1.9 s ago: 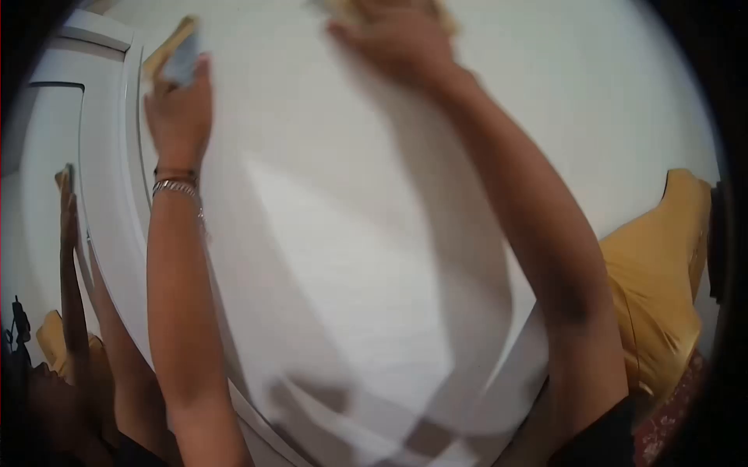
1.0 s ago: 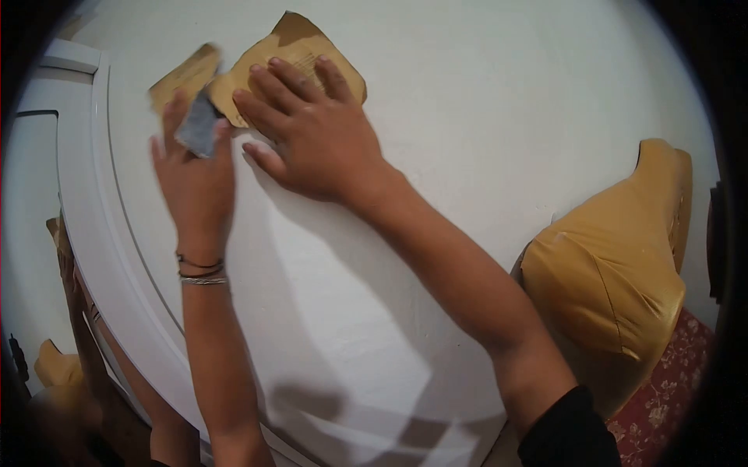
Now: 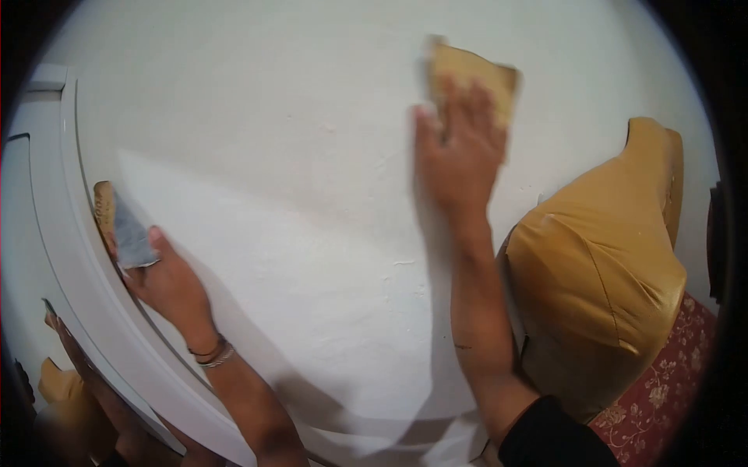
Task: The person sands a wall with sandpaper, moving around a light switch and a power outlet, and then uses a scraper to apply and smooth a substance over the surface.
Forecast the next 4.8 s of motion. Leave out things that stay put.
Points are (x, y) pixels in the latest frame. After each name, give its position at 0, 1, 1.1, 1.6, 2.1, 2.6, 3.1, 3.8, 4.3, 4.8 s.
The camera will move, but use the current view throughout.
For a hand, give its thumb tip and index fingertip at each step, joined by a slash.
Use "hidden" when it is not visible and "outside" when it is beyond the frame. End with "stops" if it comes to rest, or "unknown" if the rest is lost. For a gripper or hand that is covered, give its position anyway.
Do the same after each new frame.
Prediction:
folded tan and grey sandpaper sheet: (122, 226) (208, 247) (182, 272) (230, 311) (256, 373) (274, 415) (340, 421) (297, 418) (334, 407) (355, 415)
larger tan and grey sandpaper sheet: (473, 88) (328, 249) (410, 191) (424, 247) (394, 334) (474, 331) (428, 393) (506, 340) (465, 351) (422, 392)
left hand: (158, 233)/(130, 232) (265, 281)/(234, 250) (244, 285)/(207, 262) (283, 326)/(232, 317) (300, 380)/(256, 381) (313, 412)/(306, 412) (373, 419)/(332, 424) (321, 410)/(296, 411) (364, 405)/(330, 398) (383, 414)/(363, 403)
right hand: (417, 113)/(453, 77) (343, 306)/(324, 262) (381, 251)/(386, 200) (382, 303)/(396, 256) (389, 371)/(383, 344) (436, 370)/(451, 343) (415, 415)/(428, 389) (460, 372)/(491, 345) (421, 393)/(445, 358) (406, 424)/(408, 398)

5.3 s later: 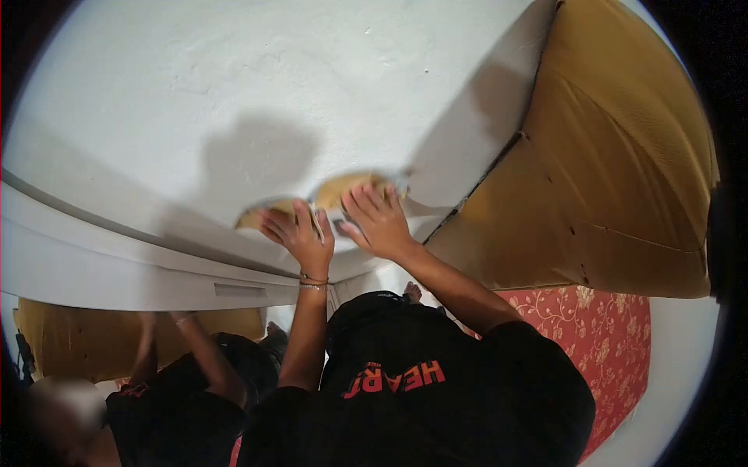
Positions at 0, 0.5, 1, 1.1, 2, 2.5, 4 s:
folded tan and grey sandpaper sheet: (275, 216) (277, 221) (277, 225) (215, 236) (259, 233) (259, 236) (211, 228)
larger tan and grey sandpaper sheet: (360, 190) (363, 196) (370, 210) (442, 180) (397, 207) (414, 202) (437, 165)
left hand: (320, 213)/(296, 195) (313, 222)/(286, 208) (316, 226)/(295, 208) (246, 225)/(218, 218) (279, 228)/(256, 224) (287, 231)/(256, 223) (240, 215)/(204, 212)
right hand: (348, 225)/(347, 194) (353, 232)/(357, 195) (361, 239)/(361, 210) (399, 208)/(411, 178) (372, 238)/(377, 209) (386, 231)/(398, 201) (398, 193)/(415, 159)

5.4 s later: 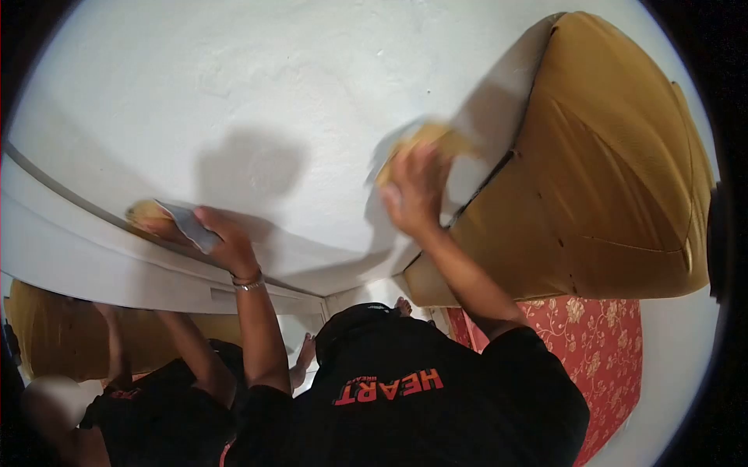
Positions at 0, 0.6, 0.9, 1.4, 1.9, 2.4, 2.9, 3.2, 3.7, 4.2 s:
folded tan and grey sandpaper sheet: (175, 223) (174, 163) (219, 224) (261, 242) (247, 234) (230, 246) (241, 256) (258, 216) (261, 230) (270, 230)
larger tan and grey sandpaper sheet: (423, 149) (473, 89) (401, 188) (397, 216) (421, 198) (431, 192) (430, 204) (379, 192) (378, 210) (379, 209)
left hand: (204, 205)/(168, 206) (231, 159)/(180, 138) (260, 221)/(229, 207) (291, 239)/(268, 223) (281, 234)/(245, 223) (252, 234)/(224, 227) (265, 247)/(236, 245) (293, 218)/(252, 205) (302, 228)/(267, 218) (312, 234)/(276, 219)
right hand: (383, 189)/(397, 151) (409, 126)/(448, 82) (383, 227)/(376, 195) (378, 242)/(374, 218) (394, 218)/(402, 192) (404, 208)/(414, 179) (400, 222)/(418, 197) (345, 234)/(353, 196) (353, 240)/(358, 208) (353, 244)/(352, 214)

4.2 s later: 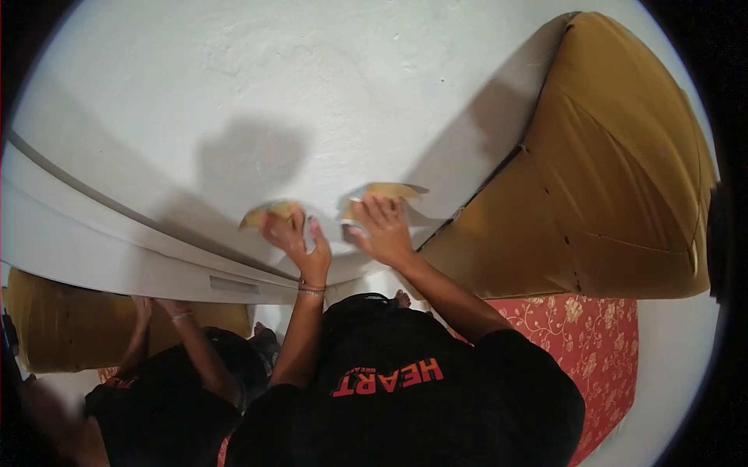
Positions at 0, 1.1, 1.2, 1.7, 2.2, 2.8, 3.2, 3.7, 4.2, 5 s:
folded tan and grey sandpaper sheet: (272, 217) (221, 220) (179, 210) (174, 204) (174, 189) (257, 102) (266, 93) (264, 206) (280, 228) (245, 245)
larger tan and grey sandpaper sheet: (383, 198) (425, 183) (472, 138) (469, 130) (467, 122) (390, 175) (397, 165) (379, 186) (373, 200) (476, 158)
left hand: (316, 222)/(280, 206) (263, 213)/(226, 202) (221, 197)/(186, 193) (213, 187)/(168, 188) (221, 176)/(172, 167) (322, 127)/(301, 85) (325, 131)/(308, 87) (307, 204)/(271, 190) (307, 219)/(264, 220) (266, 234)/(263, 236)
right hand: (356, 234)/(356, 204) (393, 207)/(412, 175) (425, 156)/(469, 127) (419, 157)/(459, 122) (408, 149)/(451, 114) (345, 205)/(359, 172) (353, 191)/(374, 155) (346, 215)/(357, 179) (346, 229)/(354, 192) (432, 173)/(476, 151)

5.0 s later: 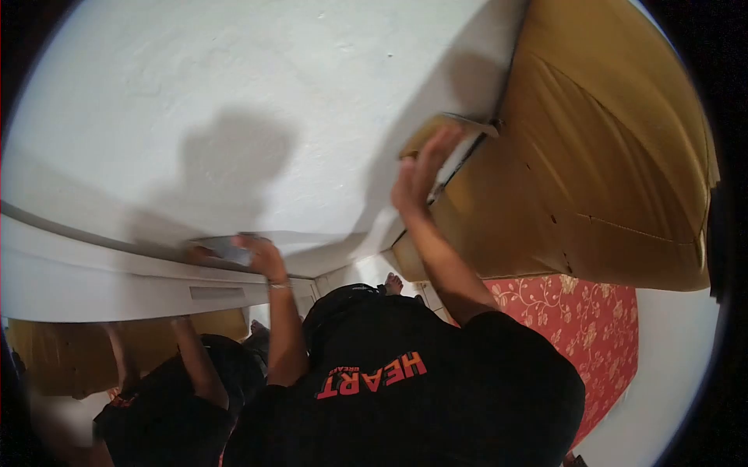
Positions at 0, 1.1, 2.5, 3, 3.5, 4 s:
folded tan and grey sandpaper sheet: (220, 250) (282, 257) (298, 250) (282, 248) (264, 250) (267, 244)
larger tan and grey sandpaper sheet: (444, 134) (418, 190) (412, 211) (410, 201) (384, 203) (362, 212)
left hand: (238, 236)/(237, 238) (277, 256)/(281, 251) (298, 247)/(300, 241) (279, 247)/(279, 235) (265, 247)/(266, 236) (261, 241)/(265, 232)
right hand: (398, 155)/(444, 127) (384, 196)/(427, 180) (410, 205)/(406, 194) (409, 198)/(403, 189) (389, 205)/(381, 195) (369, 211)/(359, 202)

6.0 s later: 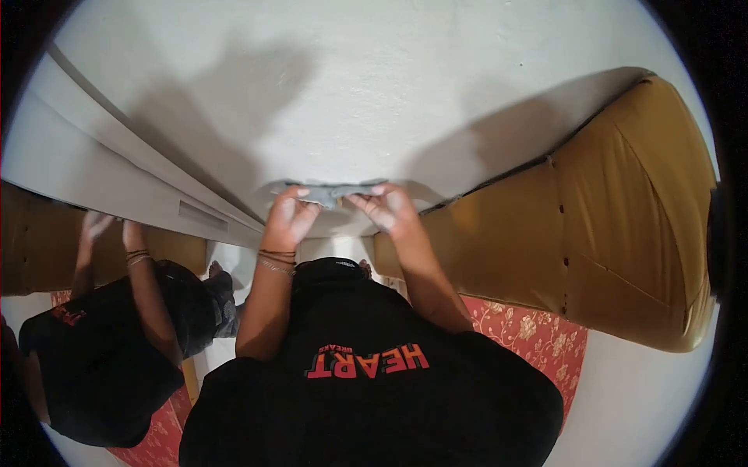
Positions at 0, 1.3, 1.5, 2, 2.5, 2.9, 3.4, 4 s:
folded tan and grey sandpaper sheet: (306, 194) (254, 201) (262, 200) (255, 209) (249, 204) (249, 204) (224, 190) (216, 180)
larger tan and grey sandpaper sheet: (360, 190) (374, 197) (372, 205) (389, 210) (398, 205) (417, 208) (439, 200) (446, 191)
left hand: (306, 189)/(315, 183) (258, 195)/(262, 183) (262, 200)/(265, 192) (253, 201)/(256, 192) (247, 196)/(249, 191) (251, 197)/(250, 194) (240, 186)/(236, 181) (249, 183)/(224, 176)
right hand: (372, 187)/(365, 180) (383, 203)/(376, 194) (380, 206)/(375, 199) (392, 201)/(391, 196) (406, 202)/(405, 191) (424, 201)/(424, 193) (435, 198)/(439, 185) (438, 188)/(445, 180)

